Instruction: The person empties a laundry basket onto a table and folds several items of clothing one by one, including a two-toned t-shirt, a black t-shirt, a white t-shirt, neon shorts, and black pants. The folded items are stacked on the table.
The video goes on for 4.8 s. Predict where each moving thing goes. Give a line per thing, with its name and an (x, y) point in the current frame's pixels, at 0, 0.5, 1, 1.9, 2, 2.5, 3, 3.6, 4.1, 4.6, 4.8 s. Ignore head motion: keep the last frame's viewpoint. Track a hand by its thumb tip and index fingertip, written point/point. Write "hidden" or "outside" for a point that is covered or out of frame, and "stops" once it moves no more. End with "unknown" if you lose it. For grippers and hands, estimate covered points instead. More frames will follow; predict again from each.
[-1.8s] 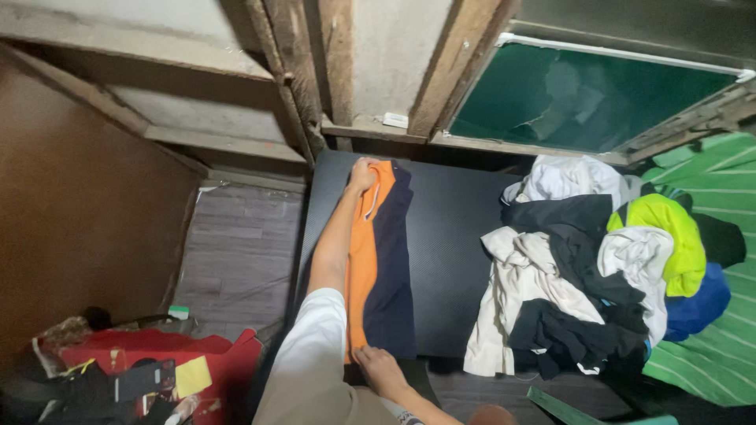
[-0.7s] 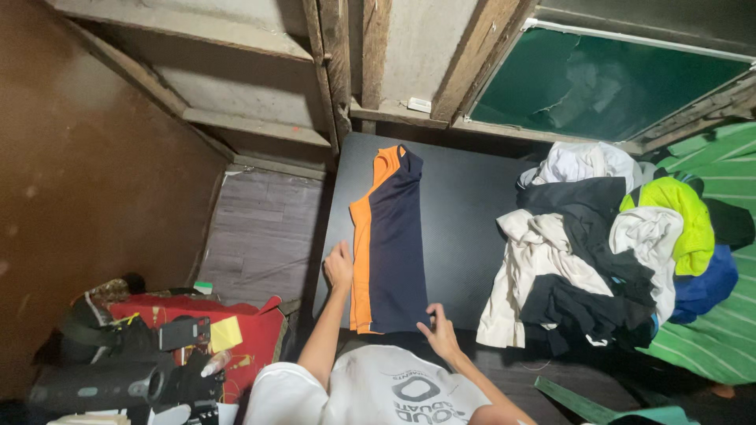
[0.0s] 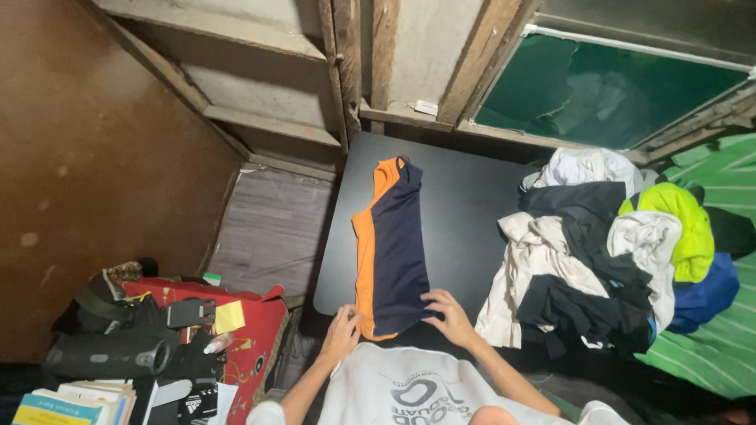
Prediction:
orange and navy shirt: (391, 250) (396, 221) (392, 200) (392, 243) (390, 244) (391, 228) (397, 211) (403, 149) (392, 152) stops
black t-shirt: (569, 311) (569, 311) (569, 311) (569, 311) (569, 311) (569, 311) (569, 311) (569, 311) (569, 311) (569, 311) (587, 321)
left hand: (359, 327)/(363, 316) (364, 212)/(361, 209) (369, 184)/(351, 182) (367, 277)/(362, 273) (362, 269)/(358, 265) (371, 211)/(355, 210) (368, 188)/(361, 194) (403, 154)/(393, 131) (424, 179)/(408, 144) (593, 281)/(587, 267) (587, 321)/(600, 302)
right hand: (424, 320)/(425, 309) (430, 206)/(444, 200) (427, 175)/(442, 176) (426, 281)/(425, 273) (425, 275)/(426, 266) (421, 205)/(437, 211) (417, 197)/(431, 200) (404, 160)/(410, 146) (438, 196)/(450, 180) (600, 316)/(621, 323) (622, 331)/(639, 331)

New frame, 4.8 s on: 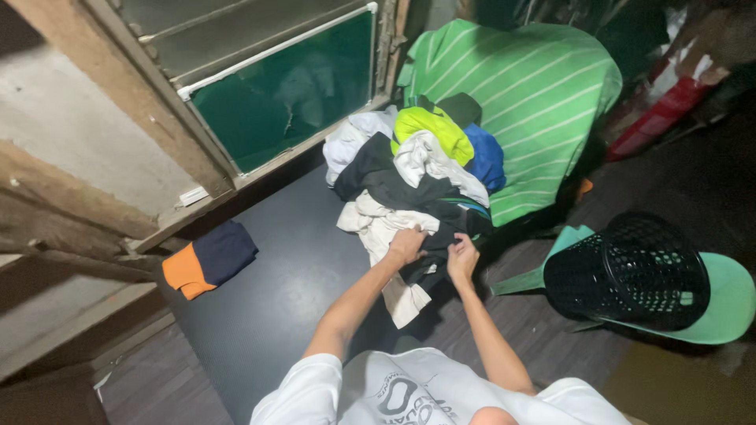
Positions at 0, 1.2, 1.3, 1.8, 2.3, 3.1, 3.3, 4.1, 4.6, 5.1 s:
black t-shirt: (437, 250) (192, 235) (201, 250) (175, 316) (181, 270) (260, 271) (277, 327) (296, 319) (291, 326) (288, 334)
left hand: (430, 256)/(425, 234) (113, 235)/(161, 213) (114, 257)/(162, 230) outside (29, 360)/(5, 344) (111, 293)/(100, 296) (167, 342)/(138, 337) (257, 420)/outside (294, 276)/(289, 280) (323, 208)/(318, 205)
right hand: (449, 243)/(456, 232) (393, 264)/(390, 218) (379, 259)/(374, 211) (219, 268)/(209, 242) (225, 202)/(230, 181) (289, 371)/(249, 373) outside (372, 317)/(387, 321) (371, 339)/(394, 337) (381, 355)/(383, 342)

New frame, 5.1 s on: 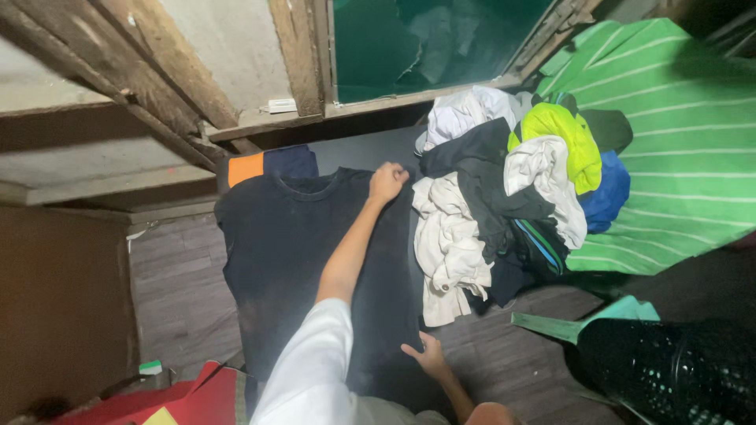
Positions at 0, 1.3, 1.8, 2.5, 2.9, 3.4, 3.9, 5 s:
black t-shirt: (317, 277) (320, 279) (316, 285) (309, 267) (300, 261) (292, 265) (303, 257) (302, 271)
left hand: (406, 172)/(401, 166) (341, 219)/(334, 212) (386, 170)/(378, 162) (281, 188)/(280, 198) (188, 242)/(202, 245) (190, 243)/(170, 235) (229, 253)/(232, 242) (360, 195)/(357, 190)
right hand: (399, 345)/(405, 333) (404, 346)/(411, 335) (419, 352)/(420, 334) (376, 299)/(374, 300) (213, 209)/(217, 209) (161, 227)/(187, 217) (181, 226)/(189, 207) (377, 313)/(397, 305)

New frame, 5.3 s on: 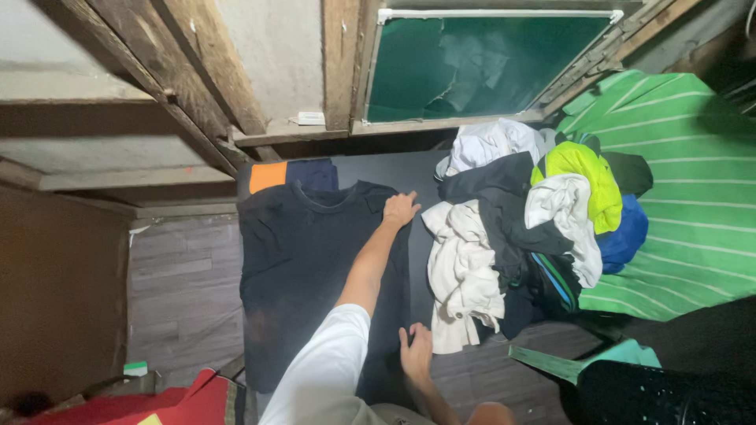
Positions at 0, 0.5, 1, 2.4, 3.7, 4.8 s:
black t-shirt: (324, 283) (301, 296) (287, 293) (359, 290) (290, 267) (303, 268)
left hand: (421, 205)/(415, 196) (341, 182)/(337, 174) (239, 189)/(229, 181) (293, 243)/(274, 225) (268, 279)/(236, 295) (248, 260)/(239, 249)
right hand: (400, 325)/(411, 329) (356, 380)/(360, 351) (269, 416)/(268, 384) (448, 312)/(459, 303) (328, 257)/(335, 236) (345, 268)/(353, 273)

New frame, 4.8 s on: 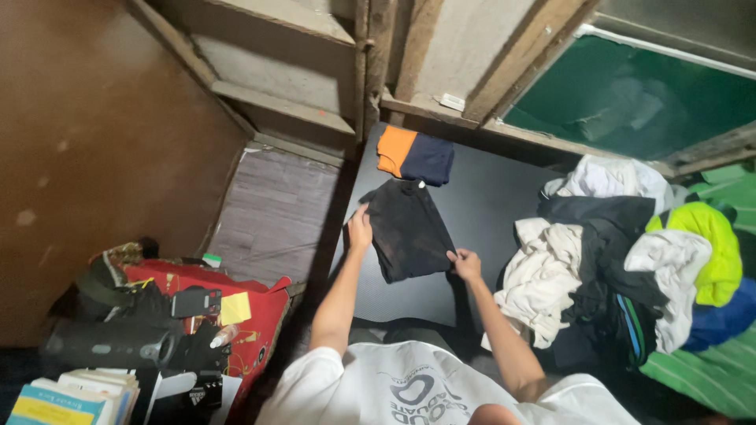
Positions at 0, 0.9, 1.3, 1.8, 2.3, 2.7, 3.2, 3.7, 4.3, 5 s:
black t-shirt: (408, 231) (413, 252) (408, 268) (415, 248) (408, 238) (413, 215) (421, 149) stops
white t-shirt: (671, 272) (671, 272) (671, 272) (671, 272) (671, 272) (671, 272) (671, 272) (671, 272) (671, 272) (709, 305)
left hand: (368, 206)/(364, 194) (386, 280)/(371, 266) (365, 311)/(382, 300) (400, 221)/(393, 215) (387, 216)/(373, 214) (387, 182)/(379, 181) (403, 130)/(387, 115) (406, 152)/(374, 132) (678, 261)/(688, 241) outside
right hand: (443, 247)/(447, 253) (441, 299)/(445, 293) (437, 332)/(431, 319) (455, 238)/(461, 240) (436, 238)/(449, 243) (448, 211)/(451, 211) (456, 149)/(474, 141) (439, 166)/(469, 155) (551, 314)/(579, 323) (568, 304)/(626, 314)

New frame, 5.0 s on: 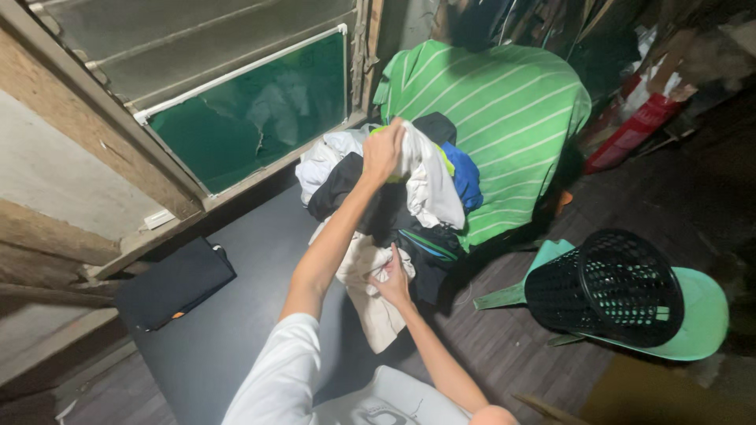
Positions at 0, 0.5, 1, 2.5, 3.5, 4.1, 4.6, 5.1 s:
white t-shirt: (425, 177) (328, 212) (216, 257) (198, 300) (150, 262) (284, 341) (282, 336) (281, 351)
left hand: (401, 128)/(400, 123) (238, 159)/(258, 146) (53, 248)/(77, 235) (34, 329)/(2, 341) outside outside (287, 304)/(281, 301) (295, 239)/(296, 236)
right hand: (365, 277)/(396, 240) (353, 284)/(379, 239) (226, 387)/(231, 311) (93, 368)/(63, 302) (206, 224)/(212, 209) (392, 391)/(373, 377) (371, 377)/(375, 371) (375, 387)/(378, 384)

